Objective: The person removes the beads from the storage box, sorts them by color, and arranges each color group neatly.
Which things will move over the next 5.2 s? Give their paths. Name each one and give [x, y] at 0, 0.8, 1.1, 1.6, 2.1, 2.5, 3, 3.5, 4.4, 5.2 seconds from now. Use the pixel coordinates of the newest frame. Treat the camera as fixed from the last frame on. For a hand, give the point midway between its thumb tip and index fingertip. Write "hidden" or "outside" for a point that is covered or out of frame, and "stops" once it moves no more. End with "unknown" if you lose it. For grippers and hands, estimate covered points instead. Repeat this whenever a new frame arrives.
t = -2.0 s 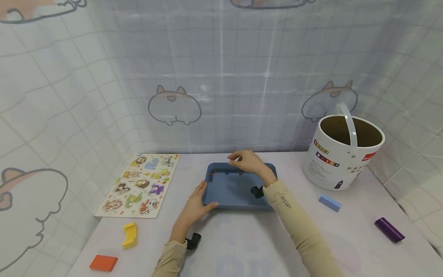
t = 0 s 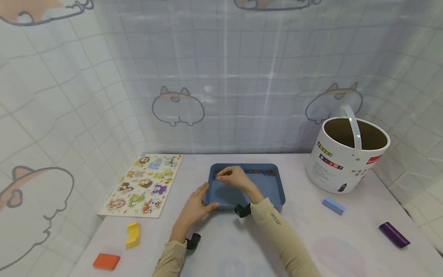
brown bead: [217, 178] [207, 228] [207, 230] stops
blue bead: hidden hidden hidden hidden hidden hidden hidden hidden [215, 176] [205, 245]
right hand: [211, 179] [200, 230] [200, 232] [203, 224] [211, 175] [211, 172] [208, 179] [206, 182] [210, 176] [200, 248]

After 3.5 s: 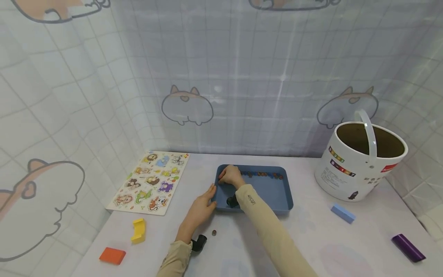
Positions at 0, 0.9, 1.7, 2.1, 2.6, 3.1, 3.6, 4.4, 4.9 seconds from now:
blue bead: hidden [222, 177] [209, 246] [211, 247] stops
right hand: [212, 182] [217, 177] [204, 248] [204, 252] [208, 207] [216, 166] [216, 175] [214, 178] [218, 174]

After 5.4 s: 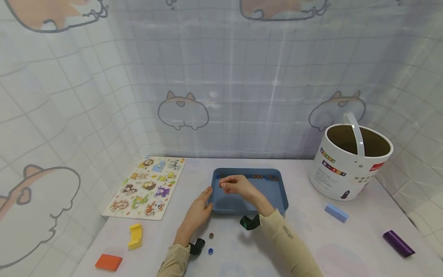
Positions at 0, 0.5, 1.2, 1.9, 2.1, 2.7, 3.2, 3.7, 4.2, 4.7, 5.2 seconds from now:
reddish-brown bead: [221, 185] [219, 220] [219, 235] stops
blue bead: hidden hidden hidden hidden hidden hidden hidden [232, 174] [225, 190] [214, 246] [218, 250]
right hand: [214, 186] [212, 220] [212, 237] [218, 195] [221, 176] [223, 174] [225, 180] [227, 174] [219, 193] [208, 247] [210, 253]

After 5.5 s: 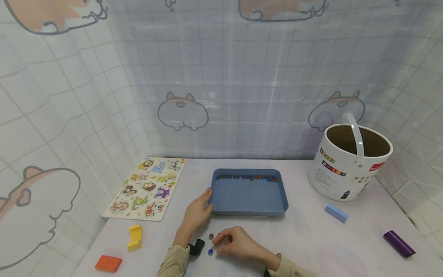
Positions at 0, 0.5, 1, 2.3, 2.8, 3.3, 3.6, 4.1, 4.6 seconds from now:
blue bead: hidden hidden hidden hidden hidden [219, 171] [225, 170] [221, 200] [223, 240]
right hand: [209, 251] [217, 207] [219, 174] [211, 178] [209, 181] [213, 173] [218, 172] [216, 201] [216, 243]

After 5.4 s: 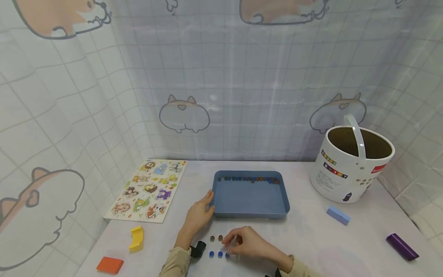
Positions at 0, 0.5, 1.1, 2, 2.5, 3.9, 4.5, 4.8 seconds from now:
brown bead: [253, 182] hidden hidden [249, 181] [242, 173] [227, 240] stops
right hand: [219, 251] [228, 196] [236, 172] [241, 180] [237, 174] [219, 242] [235, 184] [244, 170]

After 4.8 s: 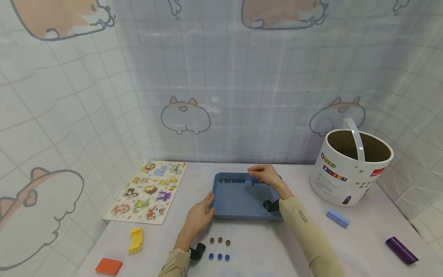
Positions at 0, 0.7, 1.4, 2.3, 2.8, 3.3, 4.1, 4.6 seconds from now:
brown bead: [253, 184] [252, 185] [248, 176] [237, 235] [236, 242] stops
right hand: [244, 172] [246, 185] [242, 176] [228, 236] [226, 246] [231, 228] [239, 173] [238, 175]

